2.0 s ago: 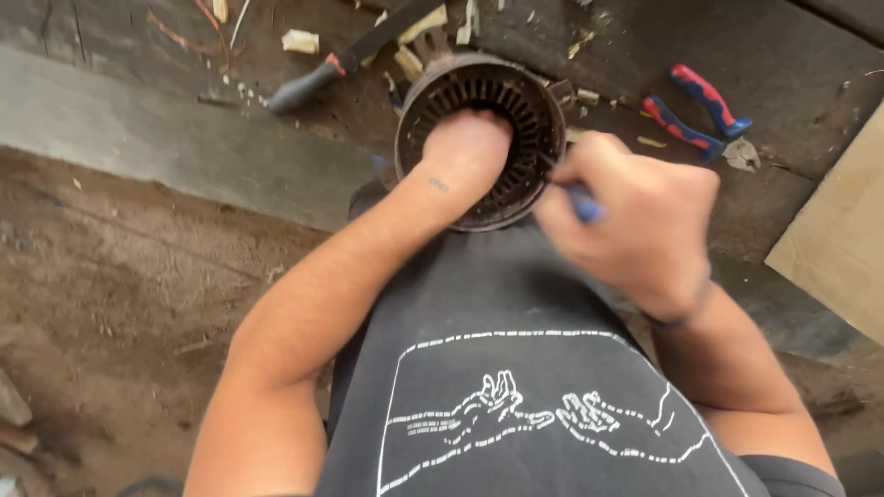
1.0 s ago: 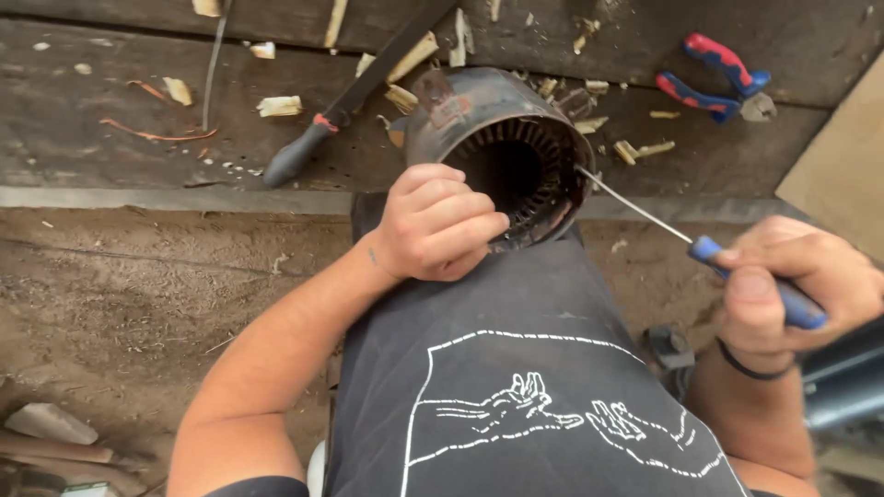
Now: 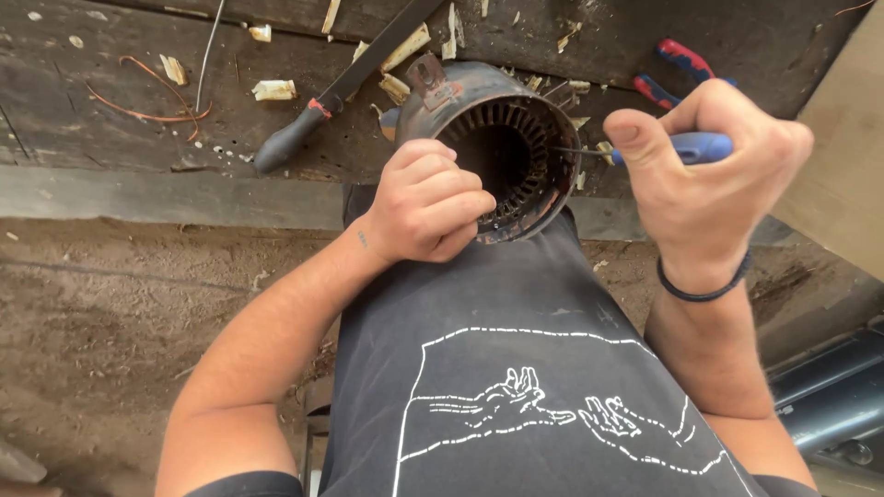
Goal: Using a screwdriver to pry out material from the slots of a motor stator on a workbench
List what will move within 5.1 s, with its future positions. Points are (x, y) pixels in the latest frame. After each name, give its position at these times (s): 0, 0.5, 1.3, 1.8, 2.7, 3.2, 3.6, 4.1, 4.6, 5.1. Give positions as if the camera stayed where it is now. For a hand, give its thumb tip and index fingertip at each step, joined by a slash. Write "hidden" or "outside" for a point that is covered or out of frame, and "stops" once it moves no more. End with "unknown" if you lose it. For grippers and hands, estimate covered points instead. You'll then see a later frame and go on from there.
rusty cylindrical motor stator: (488, 152) (491, 163) (489, 167) (515, 153) (510, 163) (513, 161) (508, 160) stops
blue-handled screwdriver: (633, 155) (612, 183) (587, 168) (653, 253) (651, 251) (633, 260) (640, 257) (648, 252) (632, 256) (625, 245)
left hand: (471, 203)/(484, 206) (470, 202)/(489, 206) (470, 212)/(486, 209) (497, 191)/(527, 168) (512, 192)/(537, 174) (539, 223)/(587, 204) (531, 221)/(584, 196) (515, 222)/(576, 197) (516, 223)/(579, 198) (526, 218)/(587, 195)
right hand: (609, 117)/(671, 163) (563, 176)/(606, 182) (558, 157)/(584, 165) (666, 262)/(665, 258) (657, 262)/(652, 261) (638, 271)/(641, 270) (639, 269)/(645, 264) (646, 291)/(659, 257) (626, 268)/(658, 270) (626, 251)/(651, 261)

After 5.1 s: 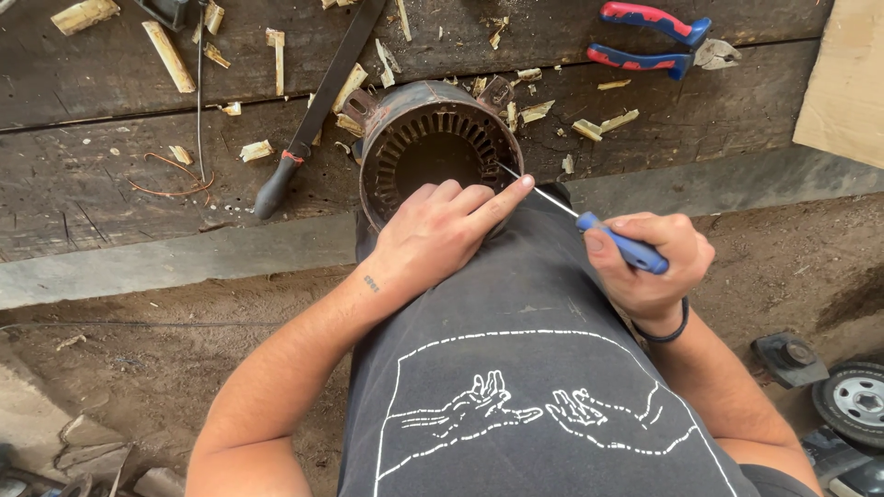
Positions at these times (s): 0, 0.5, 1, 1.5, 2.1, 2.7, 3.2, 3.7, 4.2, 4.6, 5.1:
blue-handled screwdriver: (586, 221) (580, 222) (558, 195) (526, 195) (609, 227) (570, 244) (558, 245) (523, 188) (531, 197) (525, 196) (582, 241)
left hand: (482, 213)/(528, 180) (482, 213)/(528, 181) (484, 224)/(488, 227) (481, 226)/(483, 225) (476, 224)/(467, 235) (483, 217)/(514, 190) (479, 217)/(514, 187) (475, 215)/(492, 215) (476, 216)/(485, 211) stops
right hand: (586, 226)/(619, 232) (574, 225)/(607, 231) (557, 190)/(582, 196) (511, 197)/(534, 192) (596, 218)/(612, 234) (569, 252)/(592, 258) (558, 253)/(577, 261) (517, 180)/(539, 195) (522, 201)/(537, 199) (507, 198)/(527, 199) (583, 253)/(602, 253)

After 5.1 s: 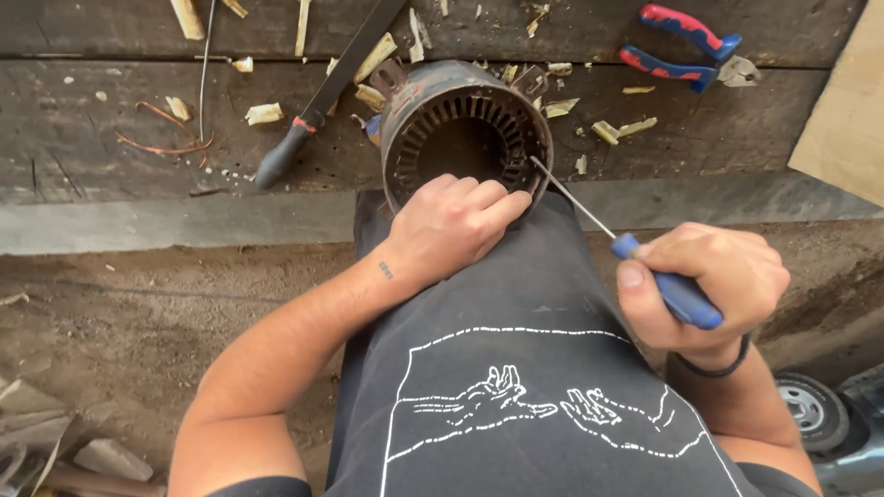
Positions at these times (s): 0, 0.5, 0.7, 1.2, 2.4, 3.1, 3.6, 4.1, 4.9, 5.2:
blue-handled screwdriver: (626, 247) (609, 231) (602, 230) (547, 182) (567, 209) (648, 206) (601, 242) (600, 232) (584, 213) (596, 196)
left hand: (496, 203)/(511, 207) (504, 205)/(495, 214) (506, 205)/(497, 214) (507, 207)/(508, 203) (501, 168)/(500, 167) (499, 165)/(495, 164) (493, 158)/(493, 168) (496, 163)/(497, 166) stops
right hand: (628, 260)/(644, 261) (615, 249)/(624, 243) (607, 243)/(609, 242) (526, 173)/(544, 172) (545, 198)/(550, 192) (644, 221)/(648, 213) (593, 266)/(600, 257) (608, 272)/(596, 244) (564, 224)/(568, 213) (575, 202)/(572, 189)

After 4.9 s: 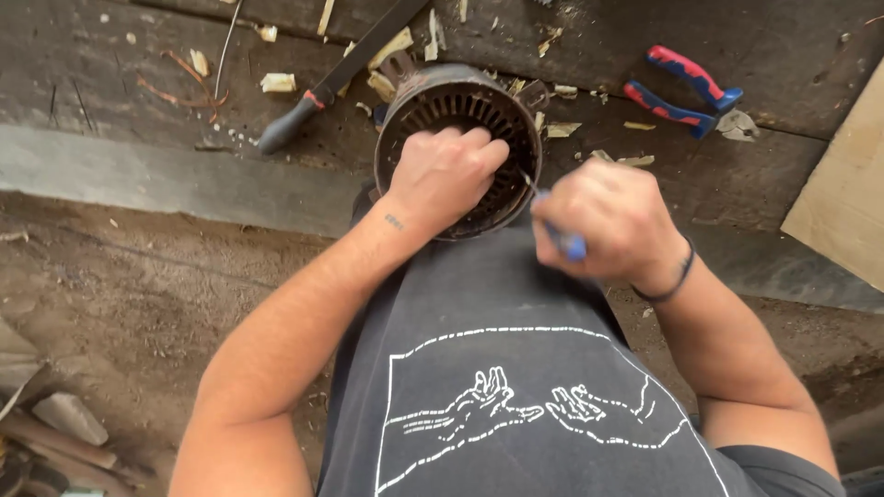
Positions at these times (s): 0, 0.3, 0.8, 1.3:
blue-handled screwdriver: (550, 215) (563, 200) (576, 197) (573, 188)
left hand: (486, 164)/(489, 162) (482, 163)/(486, 163) (476, 162)/(475, 167) (423, 60)/(414, 4)
right hand: (530, 223)/(535, 213) (543, 203)/(543, 190) (562, 207)/(568, 197) (562, 171)/(569, 179)

